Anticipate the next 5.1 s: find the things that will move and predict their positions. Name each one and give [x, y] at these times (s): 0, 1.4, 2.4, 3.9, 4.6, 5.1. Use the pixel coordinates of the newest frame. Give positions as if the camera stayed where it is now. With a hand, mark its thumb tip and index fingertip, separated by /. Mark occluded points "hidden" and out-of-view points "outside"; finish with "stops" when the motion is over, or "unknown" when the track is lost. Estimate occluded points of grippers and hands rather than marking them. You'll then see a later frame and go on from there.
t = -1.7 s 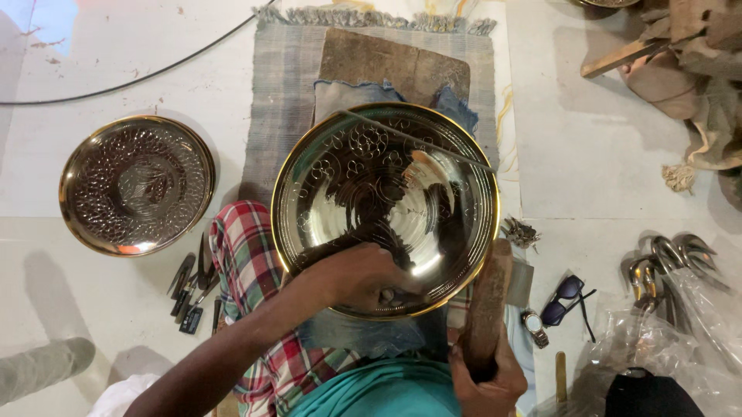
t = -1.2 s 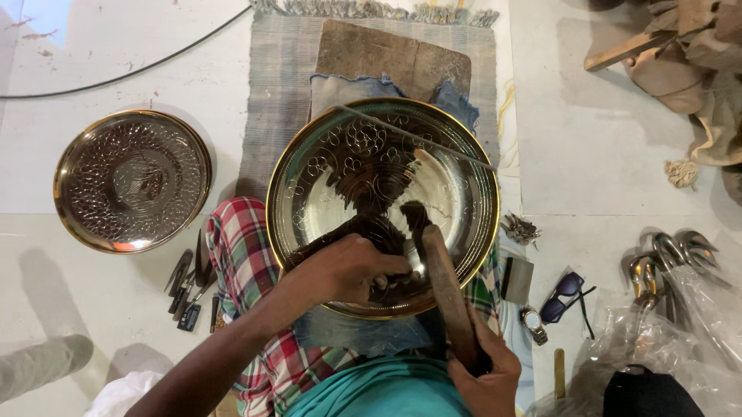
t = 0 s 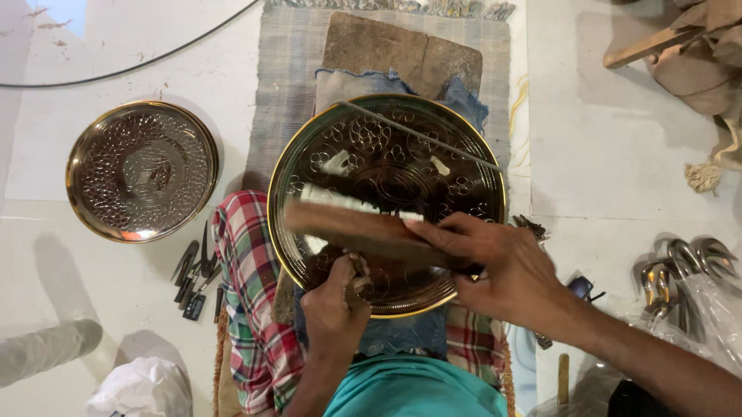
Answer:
wooden mallet stick: [377, 234] [342, 235] [399, 210] [461, 302] [467, 306] [462, 289]
small metal chisel: [358, 276] [364, 285] [383, 272] [399, 282] [398, 286] [374, 264]
left hand: [358, 296]/[352, 257] [360, 287]/[351, 257] [367, 291]/[384, 261] [376, 281]/[421, 279] [370, 283]/[417, 282] [366, 270]/[394, 250]
right hand: [445, 273]/[405, 214] [429, 277]/[378, 217] [452, 277]/[439, 203] [454, 355]/[476, 312] [459, 349]/[492, 312] [455, 345]/[479, 299]

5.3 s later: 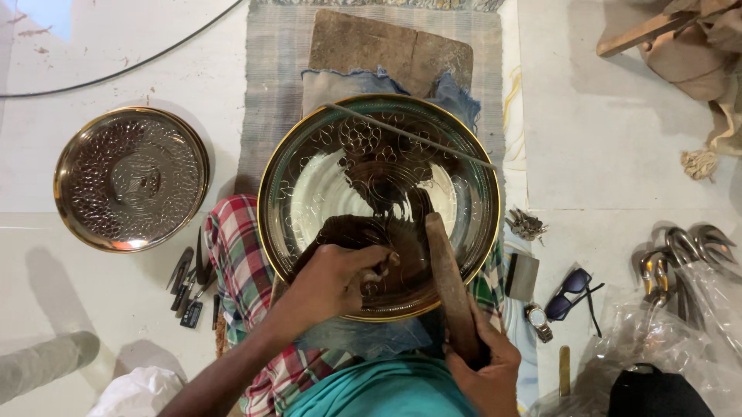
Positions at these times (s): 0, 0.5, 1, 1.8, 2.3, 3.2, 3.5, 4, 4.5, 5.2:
wooden mallet stick: [452, 290] [450, 302] [440, 303] [417, 239] [337, 235] [331, 261] [318, 243] [444, 198] [461, 289] [457, 302]
small metal chisel: [377, 268] [386, 287] [379, 288] [363, 273] [347, 285] [347, 293] [352, 282] [345, 282] [387, 265] [394, 276]
left hand: [361, 285]/[389, 259] [362, 290]/[411, 275] [362, 287]/[404, 279] [351, 299]/[365, 250] [349, 297]/[333, 262] [350, 290]/[336, 265] [356, 295]/[340, 259] [354, 277]/[348, 259] [367, 270]/[402, 248] [372, 268]/[427, 272]
right hand: [446, 348]/[467, 296] [453, 357]/[471, 310] [452, 354]/[466, 315] [468, 301]/[456, 239] [436, 273]/[362, 208] [416, 285]/[337, 244] [393, 267]/[327, 217] [443, 277]/[455, 217] [451, 340]/[474, 294] [449, 341]/[473, 307]

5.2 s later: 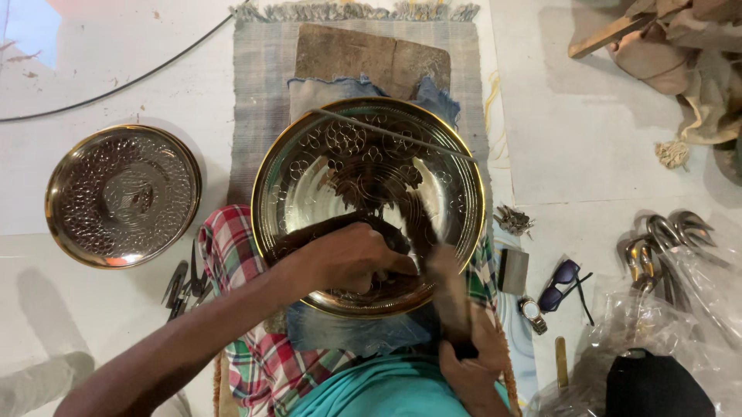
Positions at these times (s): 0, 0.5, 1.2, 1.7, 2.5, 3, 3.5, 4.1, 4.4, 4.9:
wooden mallet stick: [452, 300] [456, 305] [435, 226] [362, 230] [426, 238] [433, 275] [521, 263] [548, 215] [521, 225] [385, 248]
small metal chisel: [388, 276] [384, 282] [364, 265] [353, 275] [371, 269] [374, 279] [297, 257] [276, 220] [316, 265] [358, 298]
left hand: [366, 269]/[420, 270] [370, 271]/[420, 279] [350, 288]/[365, 249] [350, 276]/[354, 250] [353, 291]/[374, 256] [357, 286]/[392, 262] [300, 241]/[303, 236] [284, 216]/[277, 205] [330, 266]/[324, 247] [368, 305]/[358, 273]
right hand: [446, 339]/[468, 303] [451, 340]/[477, 311] [459, 287]/[474, 226] [427, 284]/[395, 218] [448, 290]/[459, 231] [458, 323]/[470, 279] [473, 296]/[482, 282] [480, 253]/[495, 248] [481, 272]/[492, 255] [463, 287]/[418, 228]

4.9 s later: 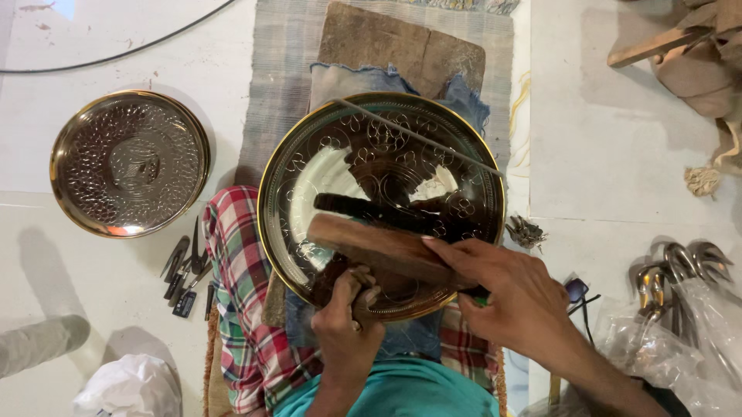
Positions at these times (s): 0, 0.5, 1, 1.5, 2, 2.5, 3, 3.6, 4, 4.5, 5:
wooden mallet stick: [392, 249] [351, 234] [377, 228] [449, 290] [476, 298] [470, 268] [426, 260] [450, 306] [466, 312] [434, 263] [375, 253]
small metal chisel: [358, 295] [356, 294] [370, 292] [388, 292] [386, 296] [389, 291] [378, 288] [383, 294] [382, 296] [376, 287] [344, 294]
left hand: [368, 303]/[362, 270] [366, 298]/[355, 278] [370, 301]/[374, 269] [375, 303]/[401, 283] [377, 299]/[410, 287] [377, 304]/[399, 280] [359, 308]/[381, 280] [364, 300]/[398, 286] [365, 301]/[402, 287] [355, 307]/[383, 273] [350, 302]/[346, 270]
right hand: [469, 299]/[429, 232] [442, 273]/[369, 224] [455, 280]/[399, 218] [481, 352]/[478, 290] [473, 353]/[495, 308] [479, 333]/[478, 278] [460, 306]/[455, 247] [459, 364]/[474, 318] [460, 367]/[476, 322] [460, 319]/[464, 262] [443, 288]/[393, 227]

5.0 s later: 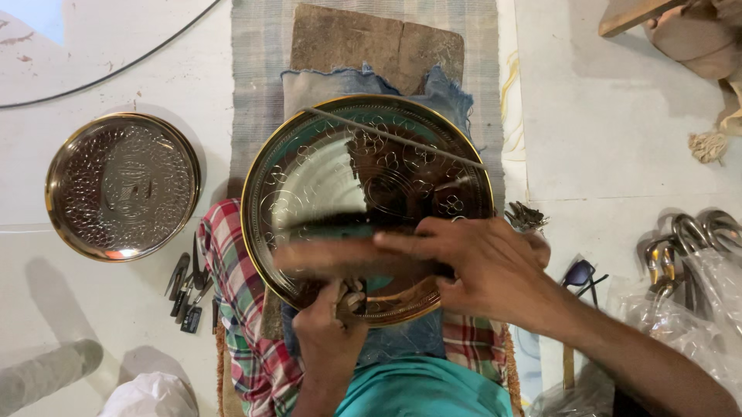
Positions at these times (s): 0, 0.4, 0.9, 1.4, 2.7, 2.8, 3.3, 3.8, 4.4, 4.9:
wooden mallet stick: [369, 256] [350, 254] [335, 259] [317, 246] [322, 236] [355, 264] [378, 256] [432, 277] [455, 303] [491, 307]
small metal chisel: [345, 298] [344, 302] [345, 304] [348, 299] [355, 300] [355, 304] [366, 297] [381, 286] [390, 291] [389, 294]
left hand: [352, 305]/[345, 273] [358, 315]/[340, 283] [354, 300]/[340, 280] [357, 305]/[348, 282] [361, 299]/[355, 284] [357, 298]/[356, 280] [361, 301]/[371, 275] [361, 299]/[390, 269] [382, 302]/[402, 285] [383, 304]/[412, 285]
right hand: [441, 285]/[384, 229] [425, 281]/[357, 232] [403, 275]/[338, 233] [393, 281]/[331, 238] [396, 271]/[337, 219] [403, 282]/[345, 236] [450, 286]/[404, 224] [451, 343]/[456, 279] [464, 362]/[477, 313] [469, 345]/[495, 305]

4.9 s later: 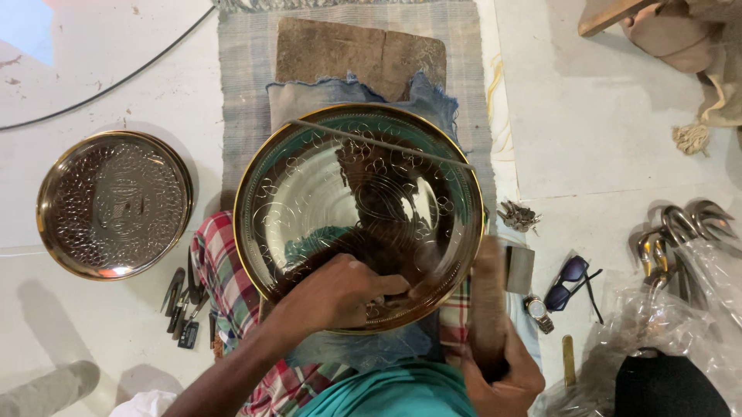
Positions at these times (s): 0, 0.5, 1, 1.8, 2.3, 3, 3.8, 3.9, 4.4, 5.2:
wooden mallet stick: [488, 307] [411, 269] [367, 249] [386, 216] [346, 227] [358, 222] [439, 235] [427, 248] [457, 277] [368, 234]
small metal chisel: [385, 299] [372, 293] [356, 293] [344, 278] [357, 281] [363, 273] [380, 266] [378, 271] [344, 256] [359, 272]
left hand: [380, 309]/[407, 289] [361, 310]/[381, 274] [351, 306]/[350, 273] [348, 276]/[352, 263] [348, 276]/[351, 248] [362, 284]/[364, 255] [363, 281]/[384, 251] [370, 284]/[391, 256] [347, 265]/[357, 243] [355, 282]/[360, 255]
right hand: [468, 346]/[492, 305] [461, 316]/[450, 261] [445, 287]/[401, 224] [421, 283]/[408, 216] [441, 275]/[384, 210] [433, 280]/[388, 197] [465, 283]/[466, 224] [469, 303]/[464, 246] [462, 335]/[478, 280] [442, 269]/[402, 208]

